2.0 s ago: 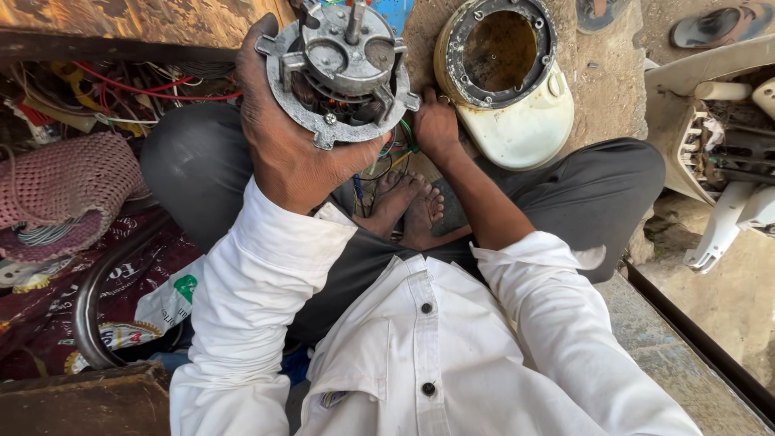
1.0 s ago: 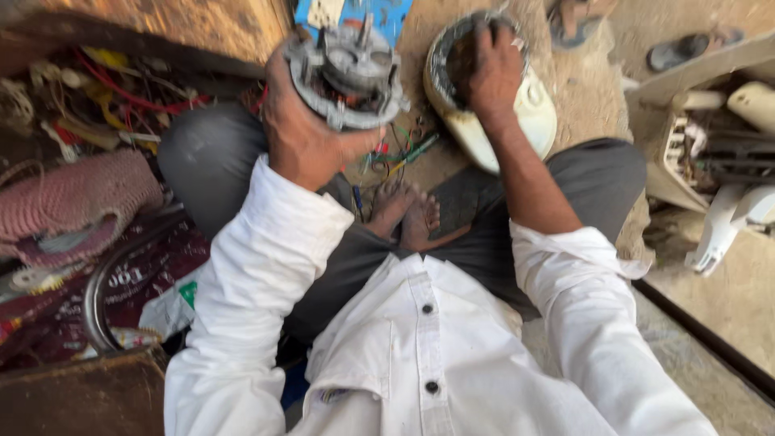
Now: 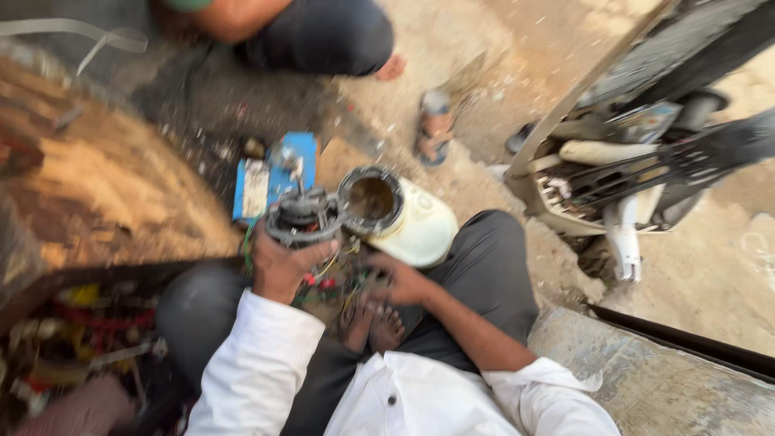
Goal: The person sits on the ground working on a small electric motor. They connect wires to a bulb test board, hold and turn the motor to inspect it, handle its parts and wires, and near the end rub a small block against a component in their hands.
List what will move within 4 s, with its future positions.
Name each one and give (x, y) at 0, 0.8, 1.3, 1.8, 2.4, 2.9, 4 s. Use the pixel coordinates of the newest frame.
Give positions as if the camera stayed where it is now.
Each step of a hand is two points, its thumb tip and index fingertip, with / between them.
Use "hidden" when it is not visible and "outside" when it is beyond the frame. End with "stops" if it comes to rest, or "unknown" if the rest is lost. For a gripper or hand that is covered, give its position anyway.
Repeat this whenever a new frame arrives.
grey metal electric motor with wires: (305, 218) (298, 226) (280, 223) (242, 217) (224, 217) (197, 221) (327, 211)
left hand: (333, 245)/(298, 205) (307, 238)/(298, 212) (267, 228)/(277, 210) (204, 219)/(225, 196) (184, 217)/(206, 194) (149, 232)/(168, 195) (321, 223)/(325, 168)
right hand: (369, 299)/(361, 266) (378, 274)/(369, 248) (351, 278)/(351, 254) (377, 264)/(376, 263) (432, 242)/(430, 247) (454, 242)/(455, 250) (420, 233)/(425, 226)

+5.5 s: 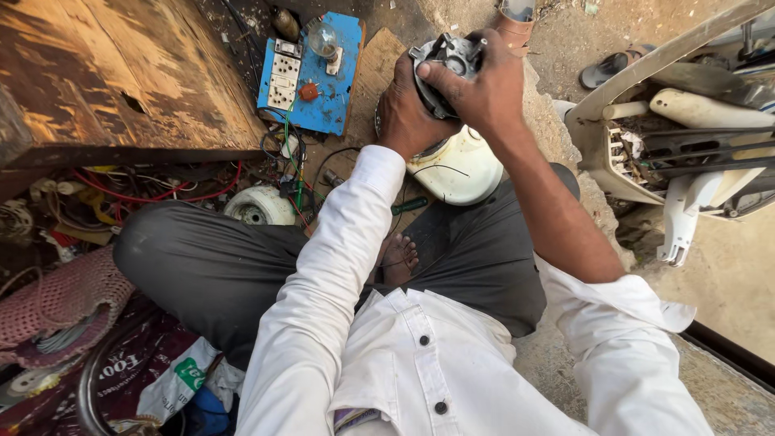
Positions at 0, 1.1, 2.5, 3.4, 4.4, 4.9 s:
grey metal electric motor with wires: (446, 75) (491, 92) (483, 70) (467, 76) (439, 94) (438, 99)
left hand: (462, 120)/(415, 51) (438, 106)/(443, 88) (399, 91)/(398, 73) (390, 81)/(396, 75) (423, 157)/(428, 149) (375, 138)/(370, 132)
right hand: (424, 74)/(472, 44) (472, 90)/(501, 60) (469, 50)/(499, 33) (449, 63)/(479, 49) (403, 110)/(447, 73) (406, 123)/(445, 82)

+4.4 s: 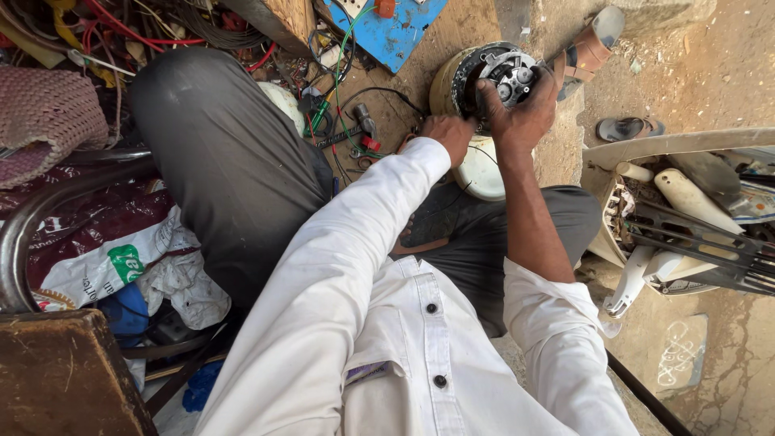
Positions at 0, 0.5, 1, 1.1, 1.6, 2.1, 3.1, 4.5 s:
grey metal electric motor with wires: (506, 82) (502, 86) (499, 92) (500, 90) (499, 95) (493, 101) (493, 101) (487, 100)
left hand: (459, 137)/(466, 131) (419, 95)/(416, 86) (424, 96)/(422, 88) (425, 96)/(422, 88) (383, 91)/(381, 90) (410, 149)/(409, 137) (397, 139)/(406, 128) (456, 109)/(459, 74)
right hand: (478, 82)/(537, 66) (473, 96)/(528, 74) (479, 126)/(517, 68) (481, 125)/(516, 68) (483, 129)/(509, 64) (507, 168)/(516, 165) (520, 149)/(522, 148) (489, 119)/(499, 84)

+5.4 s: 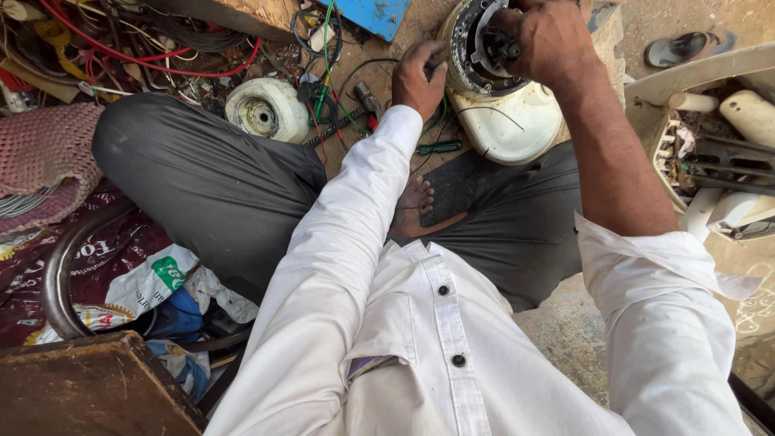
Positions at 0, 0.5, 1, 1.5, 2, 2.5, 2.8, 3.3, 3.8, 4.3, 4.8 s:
left hand: (443, 64)/(442, 43) (425, 58)/(422, 42) (421, 91)/(421, 80) (422, 90)/(421, 86) (459, 8)/outside (486, 1)/outside (477, 1)/outside (476, 0)/outside (466, 8)/outside (454, 41)/(453, 25) (433, 28)/(430, 15)
right hand: (509, 64)/(500, 21) (508, 68)/(497, 29) (509, 69)/(497, 25) (511, 75)/(508, 20) (479, 61)/(533, 3) (490, 60)/(532, 7) (491, 64)/(533, 11) (490, 64)/(530, 11) (493, 62)/(528, 10) (495, 54)/(531, 3) (491, 57)/(531, 1)

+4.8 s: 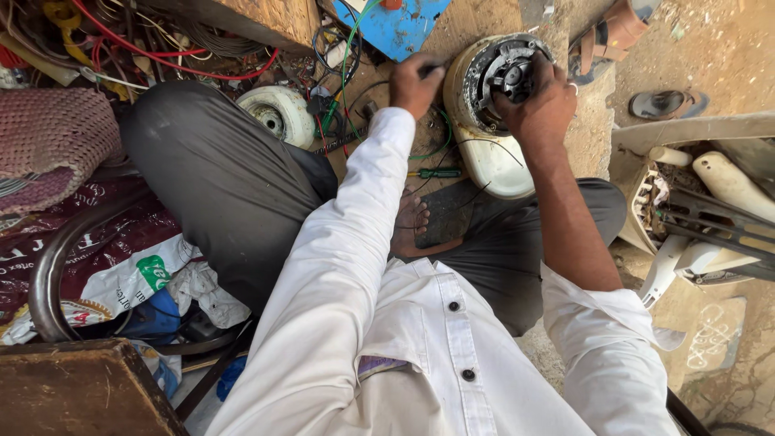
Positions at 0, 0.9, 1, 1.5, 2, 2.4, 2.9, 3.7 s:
grey metal electric motor with wires: (512, 75) (515, 88) (515, 88) (515, 88) (515, 88) (515, 88) (520, 91) (508, 94)
left hand: (445, 63)/(444, 50) (417, 128)/(414, 115) (418, 132)/(417, 112) (411, 113)/(407, 100) (469, 148)/(470, 144) (476, 144)/(476, 142) (491, 110)/(523, 55) (492, 92)/(519, 65)
right hand: (497, 97)/(538, 53) (560, 135)/(571, 129) (553, 128)/(567, 123) (557, 133)/(568, 128) (468, 158)/(477, 142) (481, 152)/(485, 142) (513, 143)/(522, 137) (519, 137)/(525, 128)

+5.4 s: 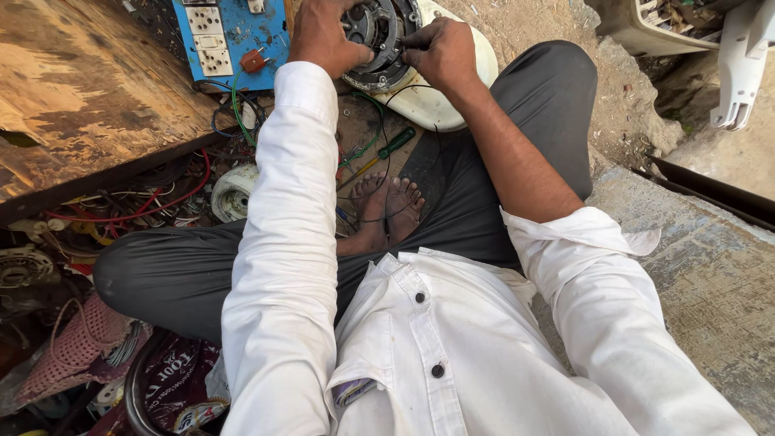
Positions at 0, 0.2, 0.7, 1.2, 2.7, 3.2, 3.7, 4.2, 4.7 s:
right hand: (401, 55)/(403, 35) (405, 53)/(404, 41) (404, 58)/(404, 47) (404, 49)/(407, 35) (403, 47)/(425, 21) (405, 51)/(423, 26) (407, 49)/(421, 31) (406, 35)/(424, 3) (376, 52)/(384, 8)

